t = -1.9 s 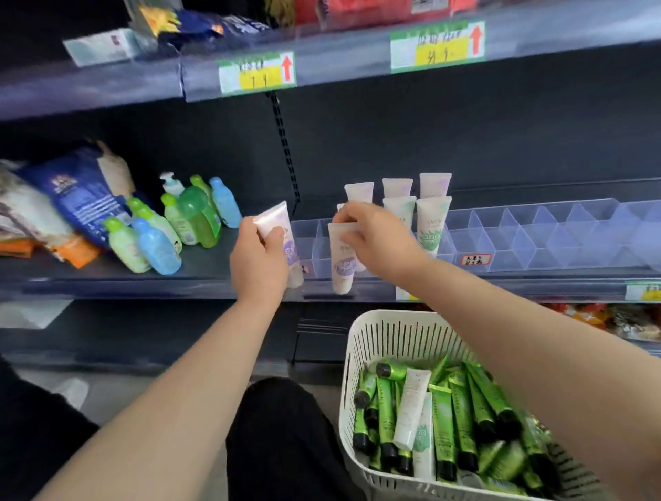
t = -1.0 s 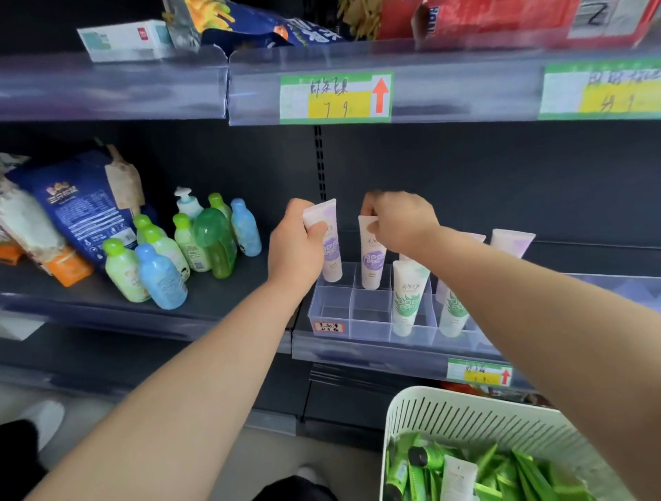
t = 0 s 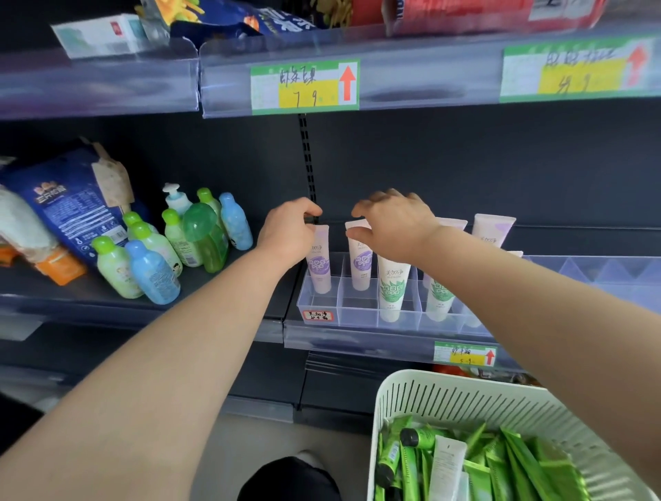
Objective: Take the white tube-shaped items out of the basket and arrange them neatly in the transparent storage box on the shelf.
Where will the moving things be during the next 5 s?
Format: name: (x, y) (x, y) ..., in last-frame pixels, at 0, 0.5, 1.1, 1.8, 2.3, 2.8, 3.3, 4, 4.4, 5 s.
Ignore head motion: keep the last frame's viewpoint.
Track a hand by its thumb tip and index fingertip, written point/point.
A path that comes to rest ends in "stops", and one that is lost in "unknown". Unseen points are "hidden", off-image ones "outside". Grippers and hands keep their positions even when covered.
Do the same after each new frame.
white tube with green label: (446, 471) (446, 471) (446, 471) outside (437, 463) (433, 406) (337, 312) (303, 268) (311, 284) (312, 284)
white tube with green label: (463, 489) (463, 489) (463, 489) (463, 489) outside (498, 484) (420, 339) (357, 290) (359, 290) (365, 287)
left hand: (306, 224)/(317, 208) (339, 262)/(350, 237) (447, 408)/(451, 389) (457, 476)/(441, 456) (428, 441)/(428, 435) (417, 377)/(423, 370) (311, 279)/(327, 274) (282, 240)/(296, 235) (291, 260)/(310, 249) (302, 316)/(280, 281)
right hand: (348, 226)/(356, 209) (387, 275)/(389, 253) (494, 433)/(486, 409) (507, 490)/(490, 463) (460, 492)/(454, 462) (484, 438)/(476, 432) (422, 277)/(408, 272) (361, 250)/(353, 234) (376, 290)/(367, 273) (432, 335)/(416, 317)

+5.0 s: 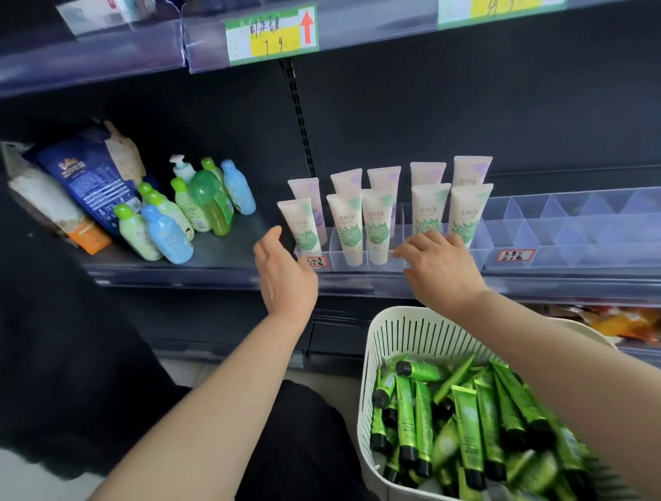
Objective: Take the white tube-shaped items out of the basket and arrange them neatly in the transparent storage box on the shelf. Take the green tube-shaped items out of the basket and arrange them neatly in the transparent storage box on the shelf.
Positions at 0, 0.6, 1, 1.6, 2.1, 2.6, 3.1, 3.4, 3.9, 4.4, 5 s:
clear compartment storage box: (384, 242) (387, 245) (383, 240) (379, 237) (358, 236) (331, 234) (318, 234) (313, 236) stops
clear compartment storage box: (573, 229) (573, 229) (573, 229) (573, 229) (573, 229) (573, 229) (573, 229) (573, 229) (568, 229) (520, 237) (504, 239)
left hand: (298, 258)/(277, 227) (340, 273)/(339, 241) (336, 277)/(339, 239) (339, 275)/(351, 238) (321, 273)/(325, 242) (302, 276)/(305, 241) (314, 276)/(312, 242) (363, 270)/(363, 238) (509, 274)/(530, 240) (441, 272)/(448, 247) (439, 313)/(456, 291)
right hand: (415, 269)/(401, 254) (445, 296)/(435, 245) (431, 285)/(424, 235) (416, 281)/(414, 233) (391, 276)/(388, 232) (359, 273)/(358, 231) (355, 273)/(350, 234) (402, 276)/(398, 237) (570, 278)/(596, 229) (516, 274)/(504, 246) (527, 325)/(501, 296)

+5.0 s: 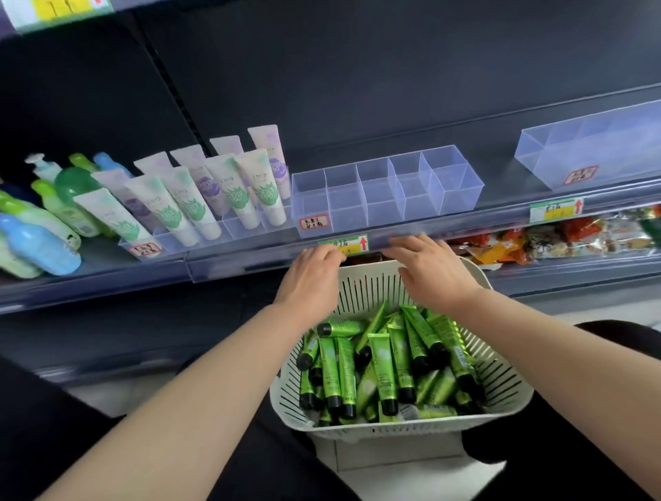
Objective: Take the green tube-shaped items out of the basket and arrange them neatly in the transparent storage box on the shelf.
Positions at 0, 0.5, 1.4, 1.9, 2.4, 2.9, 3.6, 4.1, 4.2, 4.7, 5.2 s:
green tube with black cap: (383, 373) (383, 373) (383, 373) (385, 376) (391, 337) (423, 140) (438, 134) stops
green tube with black cap: (424, 334) (424, 334) (416, 336) (434, 318) (437, 280) (482, 135) (483, 111) (460, 143) stops
left hand: (331, 270)/(344, 247) (362, 322)/(366, 307) (370, 351)/(364, 340) (382, 361)/(364, 334) (402, 313)/(384, 294) (406, 112)/(410, 113) (430, 111)/(436, 102) (417, 131)/(418, 111) (415, 130)/(418, 108) (401, 184)/(411, 155) (367, 311)/(377, 305)
right hand: (404, 264)/(382, 244) (435, 303)/(415, 298) (399, 322)/(411, 319) (426, 298)/(417, 281) (435, 262)/(428, 243) (501, 110)/(494, 91) (501, 91)/(494, 73) (483, 116)/(468, 101) (482, 118)/(467, 98) (458, 161)/(437, 142) (413, 281)/(393, 275)

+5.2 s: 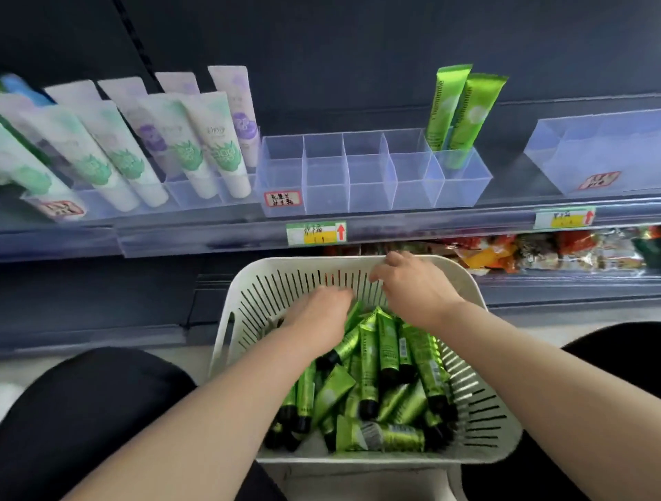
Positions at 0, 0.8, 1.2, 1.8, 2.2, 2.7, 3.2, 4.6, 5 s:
green tube with black cap: (305, 395) (305, 395) (305, 395) (305, 395) (340, 360) (367, 293) (490, 82) (456, 130) (456, 130)
green tube with black cap: (387, 346) (387, 346) (379, 381) (403, 328) (425, 328) (420, 296) (513, 132) (484, 137) (484, 137)
left hand: (334, 312)/(348, 305) (324, 332)/(332, 328) (322, 332)/(331, 322) (355, 345)/(354, 332) (369, 354)/(348, 324) (365, 268)/(354, 254) (458, 69)/(469, 52) (353, 280)/(368, 257) (319, 337)/(331, 317)
right hand: (391, 281)/(369, 271) (375, 355)/(368, 312) (368, 354)/(367, 325) (393, 292)/(380, 279) (415, 298)/(402, 286) (422, 260)/(411, 253) (558, 53)/(532, 49) (400, 229)/(385, 218) (409, 313)/(383, 304)

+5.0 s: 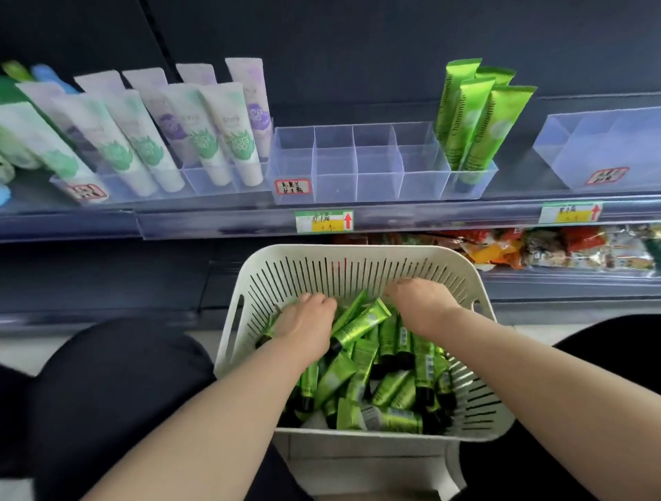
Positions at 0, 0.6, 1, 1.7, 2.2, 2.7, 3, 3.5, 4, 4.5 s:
green tube with black cap: (309, 377) (309, 377) (309, 377) (309, 382) (320, 385) (356, 270) (391, 115) (411, 102) (408, 107) (406, 108)
green tube with black cap: (387, 339) (387, 339) (387, 339) (387, 346) (396, 344) (406, 273) (438, 212) (444, 211) (442, 213) (432, 93)
left hand: (323, 322)/(336, 304) (330, 323)/(342, 307) (329, 326)/(340, 309) (320, 342)/(353, 331) (325, 358)/(339, 350) (349, 244)/(350, 240) (368, 81)/(379, 72) (412, 54)/(427, 55) (402, 81)/(422, 62) (374, 129)/(383, 123)
right hand: (412, 302)/(387, 293) (422, 327)/(417, 317) (415, 327)/(391, 310) (394, 337)/(388, 328) (390, 317)/(392, 314) (412, 234)/(398, 230) (454, 166)/(435, 165) (466, 159)/(447, 160) (463, 163)/(443, 164) (477, 30)/(445, 30)

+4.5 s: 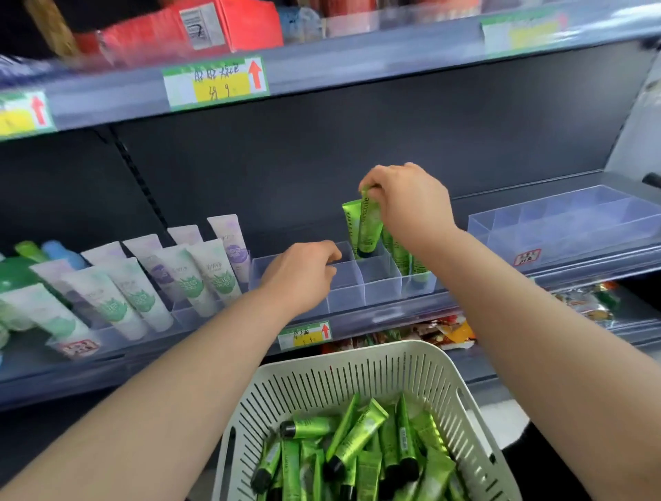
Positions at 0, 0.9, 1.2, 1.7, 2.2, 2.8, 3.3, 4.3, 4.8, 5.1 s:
green tube with black cap: (370, 222) (367, 229) (366, 262) stops
green tube with black cap: (405, 439) (405, 439) (405, 439) (405, 439) (405, 439) (405, 439) (405, 439) (402, 470) (402, 449) (401, 449)
left hand: (330, 259)/(337, 251) (327, 280)/(339, 268) (314, 386)/(329, 371) (327, 449)/(338, 433) (333, 452)/(340, 433) (331, 454)/(340, 435) (330, 467)/(346, 446) (350, 462)/(348, 432) (351, 477)/(347, 466) (360, 455)/(358, 435)
right hand: (387, 188)/(365, 189) (375, 241)/(351, 228) (380, 368)/(355, 357) (419, 424)/(395, 412) (383, 465)/(400, 465) (402, 476)/(402, 470) (406, 477)/(406, 467) (409, 426)/(385, 415) (389, 417)/(384, 399) (391, 413)/(384, 395)

